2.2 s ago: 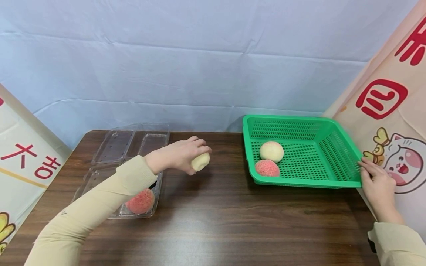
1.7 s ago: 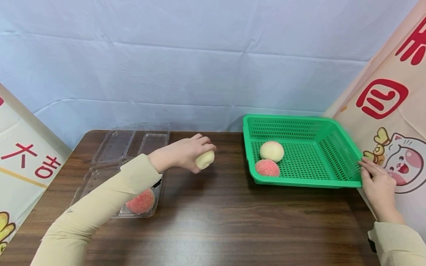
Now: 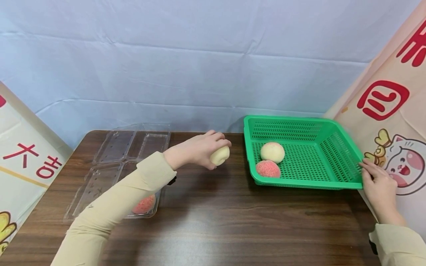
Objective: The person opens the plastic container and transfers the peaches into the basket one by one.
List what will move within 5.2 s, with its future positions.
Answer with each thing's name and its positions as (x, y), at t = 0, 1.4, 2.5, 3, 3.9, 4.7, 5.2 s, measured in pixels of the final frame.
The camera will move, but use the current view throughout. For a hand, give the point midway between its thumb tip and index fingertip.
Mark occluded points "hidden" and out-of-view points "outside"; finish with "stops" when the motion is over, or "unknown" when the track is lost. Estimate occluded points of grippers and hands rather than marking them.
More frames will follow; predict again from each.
pale yellow peach: (219, 154) (233, 151) (244, 149) (249, 149) (259, 149) (269, 151) (274, 152)
left hand: (227, 156) (242, 153) (253, 152) (258, 151) (267, 151) (277, 153) (282, 154)

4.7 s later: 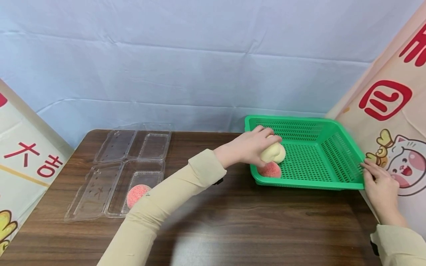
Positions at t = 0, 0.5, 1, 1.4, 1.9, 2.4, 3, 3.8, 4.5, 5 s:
pale yellow peach: (270, 151) (275, 152) (280, 152) (284, 154) (287, 155) (292, 155) (297, 160) (298, 162) (296, 163) (299, 169)
left hand: (278, 153) (283, 154) (289, 155) (293, 156) (296, 156) (300, 158) (307, 164) (308, 166) (306, 165) (306, 172)

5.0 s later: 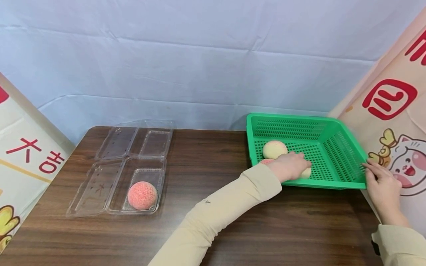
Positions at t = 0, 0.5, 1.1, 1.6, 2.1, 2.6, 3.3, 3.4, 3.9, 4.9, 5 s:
pale yellow peach: (301, 168) (292, 162) stops
left hand: (308, 171) (297, 173) (295, 171) (290, 169) (288, 164) (285, 162) (275, 157) (274, 156) (270, 157) (259, 158) (257, 159)

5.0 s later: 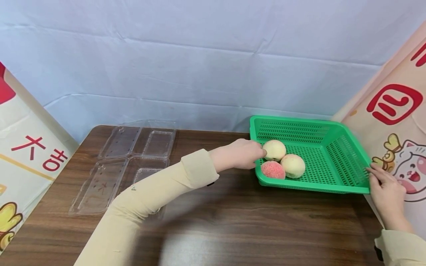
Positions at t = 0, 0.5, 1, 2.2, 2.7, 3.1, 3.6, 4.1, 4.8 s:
left hand: (261, 161) (251, 162) (245, 162) (228, 168) (223, 171) (218, 173) (212, 174) (206, 175) (196, 175)

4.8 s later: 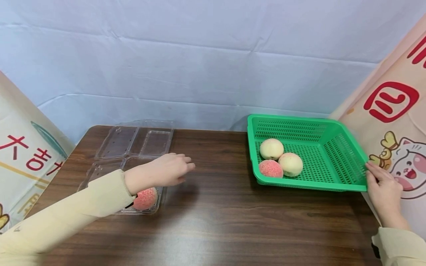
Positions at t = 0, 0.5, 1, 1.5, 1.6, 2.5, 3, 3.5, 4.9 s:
pink-red peach: (144, 197) (144, 197) (144, 197) (144, 197) (144, 197) (144, 197) (143, 195) (143, 194) (144, 188)
left hand: (194, 174) (186, 175) (177, 177) (167, 179) (165, 180) (157, 191) (153, 198) (154, 200) (153, 191)

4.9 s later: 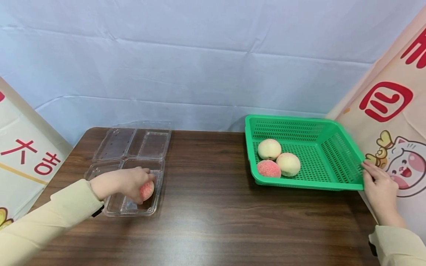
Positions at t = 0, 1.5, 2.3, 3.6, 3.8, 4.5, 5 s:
pink-red peach: (142, 189) (155, 173) (167, 170) (185, 165) (188, 164) (196, 162) (203, 161)
left hand: (152, 193) (163, 175) (176, 172) (195, 168) (197, 167) (205, 164) (213, 163)

